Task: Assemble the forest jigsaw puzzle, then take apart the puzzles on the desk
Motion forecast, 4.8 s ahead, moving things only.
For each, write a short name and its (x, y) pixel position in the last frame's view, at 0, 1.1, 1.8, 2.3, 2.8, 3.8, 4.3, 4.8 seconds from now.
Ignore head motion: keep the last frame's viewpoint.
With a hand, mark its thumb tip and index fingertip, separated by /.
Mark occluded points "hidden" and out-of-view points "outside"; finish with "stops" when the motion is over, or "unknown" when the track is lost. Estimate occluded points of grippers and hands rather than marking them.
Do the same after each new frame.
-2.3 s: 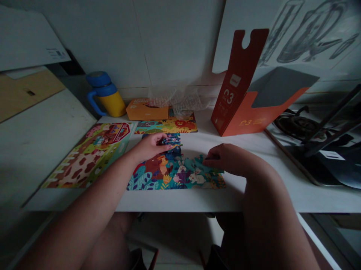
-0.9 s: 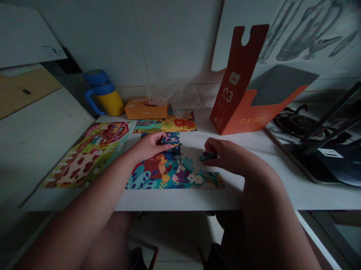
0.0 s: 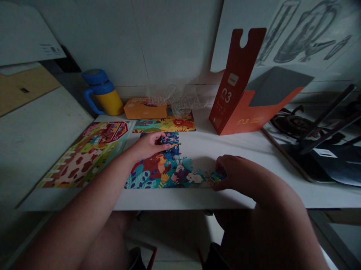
bunch of teal puzzle pieces: (218, 175) (218, 173) (204, 176) (207, 176) (189, 163) (186, 163) (185, 163) (191, 174)
right hand: (218, 188)/(218, 174) (219, 184)/(217, 172) (204, 192)/(200, 171) (205, 188)/(204, 175) (185, 177)/(185, 158) (181, 176)/(183, 160) (182, 176)/(179, 157) (188, 186)/(180, 169)

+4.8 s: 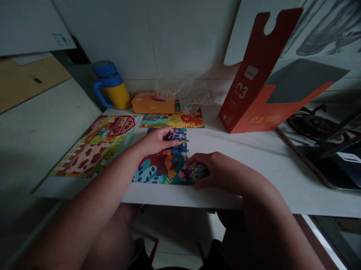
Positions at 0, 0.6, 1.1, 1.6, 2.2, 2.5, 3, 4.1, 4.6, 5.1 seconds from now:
thick stack of puzzle pieces: (175, 136) (175, 136) (176, 136) (179, 141) (184, 149) (186, 151) (183, 147) (186, 147) (188, 150) (184, 155)
bunch of teal puzzle pieces: (199, 172) (198, 172) (199, 172) (192, 156) hidden hidden hidden hidden hidden hidden
left hand: (180, 144)/(179, 137) (181, 144)/(179, 137) (180, 144)/(179, 138) (184, 151)/(183, 141) (187, 161)/(187, 148) (189, 165)/(188, 149) (185, 158)/(186, 143) (183, 157)/(192, 136) (164, 130)/(172, 122) (151, 132)/(152, 132)
right hand: (196, 184)/(188, 166) (195, 187)/(193, 169) (194, 180)/(193, 174) (188, 166)/(191, 155) (185, 165)/(192, 149) (187, 164)/(194, 147) (189, 159)/(190, 141) (188, 156)/(189, 144) (191, 157)/(193, 150) (185, 164)/(188, 153)

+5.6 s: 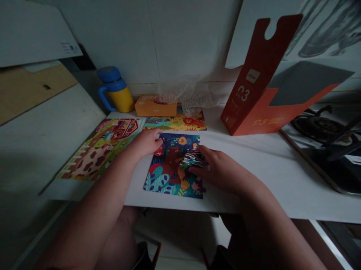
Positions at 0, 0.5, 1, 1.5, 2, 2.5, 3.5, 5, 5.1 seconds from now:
thick stack of puzzle pieces: (193, 160) (191, 168) (188, 179) stops
small stack of dark blue puzzle pieces: hidden hidden (163, 139) (162, 138) (169, 140) (170, 139) (179, 139) stops
left hand: (161, 139)/(163, 134) (160, 137)/(163, 133) (167, 143)/(162, 137) (167, 143)/(165, 134) (176, 143)/(173, 141) (176, 144)/(173, 136) (184, 144)/(181, 135) stops
right hand: (192, 168)/(195, 157) (191, 179)/(194, 166) (188, 194)/(185, 176) (188, 193)/(185, 176) (188, 194)/(185, 176) (188, 195)/(184, 177) (187, 194)/(179, 172) stops

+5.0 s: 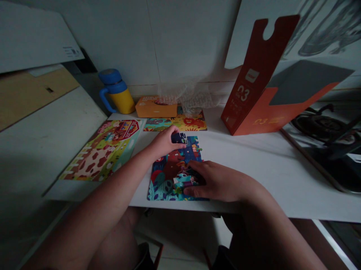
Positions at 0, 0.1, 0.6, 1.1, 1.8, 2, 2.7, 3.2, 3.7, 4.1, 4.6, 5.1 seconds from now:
thick stack of puzzle pieces: (186, 178) (186, 178) (186, 179) (185, 179) (185, 180) (185, 180) (185, 180) (196, 157) (198, 152) stops
small stack of dark blue puzzle pieces: (179, 138) (179, 138) (182, 138) (190, 136) (192, 136) (190, 134) (192, 143) (192, 142) hidden hidden hidden hidden
left hand: (186, 146)/(179, 135) (185, 146)/(181, 134) (188, 142)/(185, 136) (195, 145)/(193, 136) (196, 142)/(196, 134) (197, 138)/(195, 134) (196, 147)/(196, 143) (196, 148)/(199, 144) (201, 137)/(200, 145) (203, 132)/(197, 139) (202, 129)/(196, 139) (169, 108)/(167, 105)
right hand: (187, 195)/(180, 173) (187, 195)/(181, 173) (187, 196)/(181, 174) (188, 197)/(183, 175) (187, 196)/(181, 172) (187, 196)/(181, 173) (188, 196)/(184, 177) (196, 167)/(197, 156) (197, 161)/(202, 148) (196, 160)/(197, 147) (194, 164)/(198, 154) (195, 161)/(199, 151)

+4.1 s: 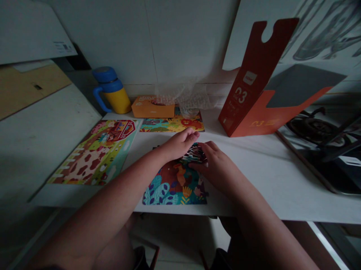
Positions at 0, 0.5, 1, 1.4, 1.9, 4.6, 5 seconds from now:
thick stack of puzzle pieces: (195, 154) (192, 157) (193, 155) (194, 155) (194, 155) (219, 146) (219, 146)
clear plastic bag: (170, 91) (170, 91) (170, 91) (177, 101) (178, 108) (239, 149) (239, 149)
left hand: (200, 134)/(194, 141) (200, 131)/(194, 141) (167, 109)/(165, 106) (183, 124)/(185, 124) (171, 130)/(176, 113) (188, 145)/(189, 147) (190, 146)/(189, 148)
right hand: (194, 163)/(194, 149) (191, 166)/(195, 157) (193, 164)/(197, 153) (193, 163)/(198, 153) (192, 162)/(198, 151) (234, 220)/(230, 220) (209, 209)/(197, 194)

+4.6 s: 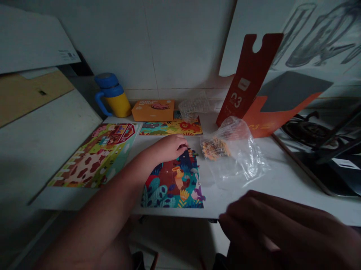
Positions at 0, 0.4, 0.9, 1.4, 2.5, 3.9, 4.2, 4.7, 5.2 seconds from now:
forest jigsaw puzzle: (173, 178) (173, 177) (169, 166) stops
small cluster of dark blue puzzle pieces: hidden hidden hidden (180, 140) (181, 139) (181, 137) (184, 139) (182, 135) (186, 148)
left hand: (186, 148)/(188, 150) (188, 149)/(187, 150) (186, 144)/(185, 144) (187, 144)/(184, 140) (190, 143)/(183, 145) (187, 146)/(182, 140) (191, 149)/(190, 142) (189, 143)/(188, 140) (190, 159)/(198, 154)
right hand: (228, 220)/(225, 221) (206, 211)/(196, 196) (201, 186)/(191, 182) (202, 184)/(193, 177) (202, 184)/(193, 178) (195, 186)/(180, 170) (194, 158)/(200, 151) (201, 152)/(203, 154) (198, 151)/(200, 154)

